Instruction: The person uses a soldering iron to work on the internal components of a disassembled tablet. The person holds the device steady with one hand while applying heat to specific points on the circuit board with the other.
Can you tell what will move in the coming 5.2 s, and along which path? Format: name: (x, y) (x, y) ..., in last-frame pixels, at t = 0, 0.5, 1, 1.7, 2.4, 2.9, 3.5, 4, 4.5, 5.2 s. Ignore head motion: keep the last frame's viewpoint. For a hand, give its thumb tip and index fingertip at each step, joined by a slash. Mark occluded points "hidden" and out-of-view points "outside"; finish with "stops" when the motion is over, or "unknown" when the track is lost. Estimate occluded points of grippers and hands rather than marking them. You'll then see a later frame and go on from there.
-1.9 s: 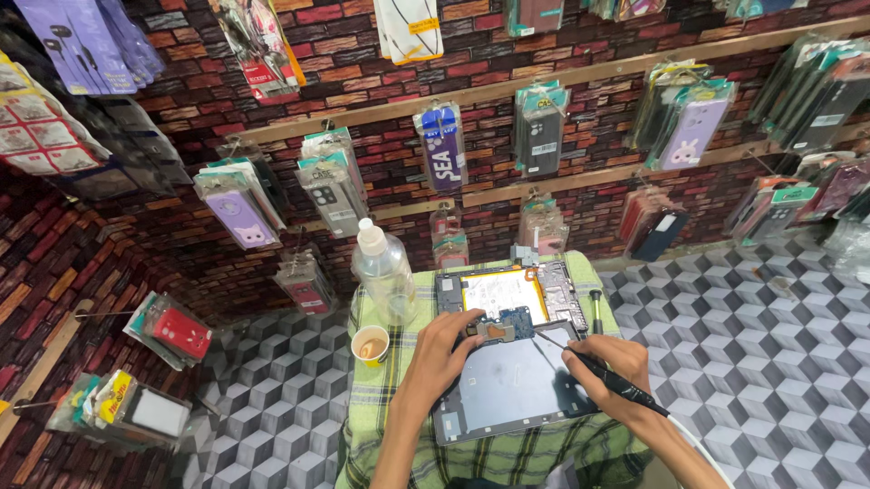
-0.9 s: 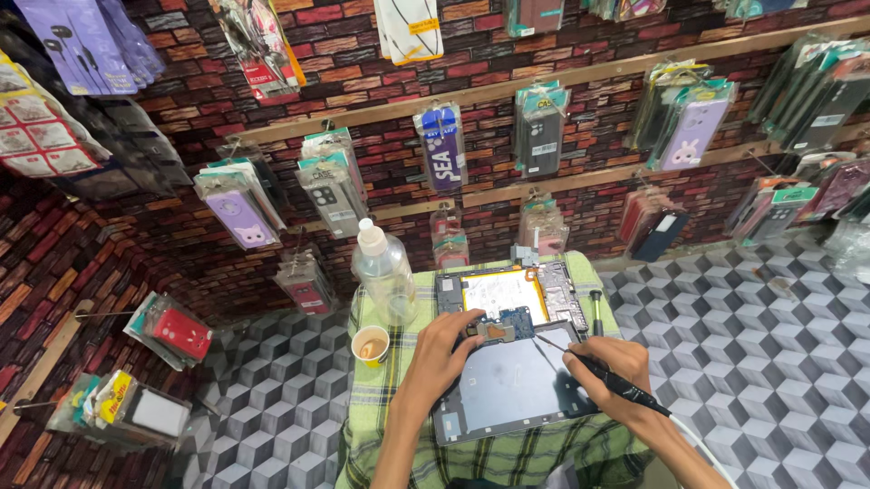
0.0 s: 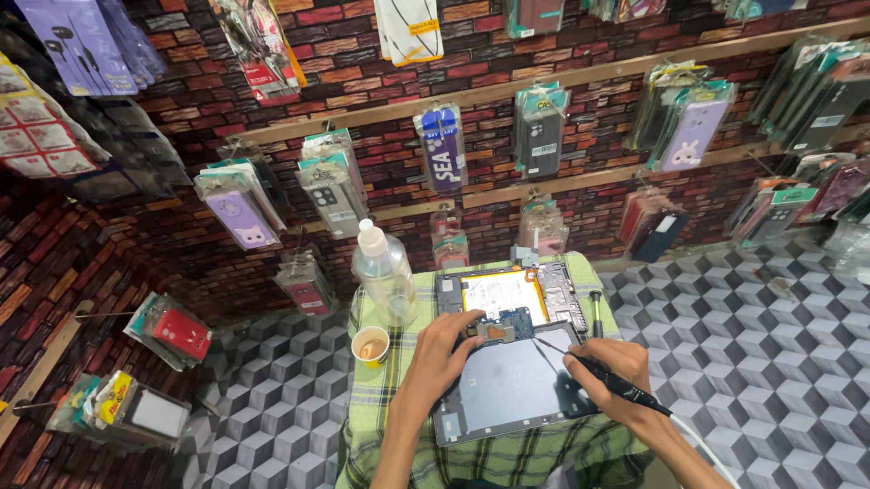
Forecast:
black soldering iron: (606, 376) (606, 378) (605, 377) (605, 378) (600, 378) (597, 378) (596, 378) (590, 376) stops
right hand: (569, 357)/(575, 352) (569, 358)/(575, 354) (569, 360)/(575, 355) (567, 361)/(573, 357) (565, 362)/(569, 358) (561, 363)/(567, 357) (560, 363)/(564, 355) (556, 361)/(559, 352) stops

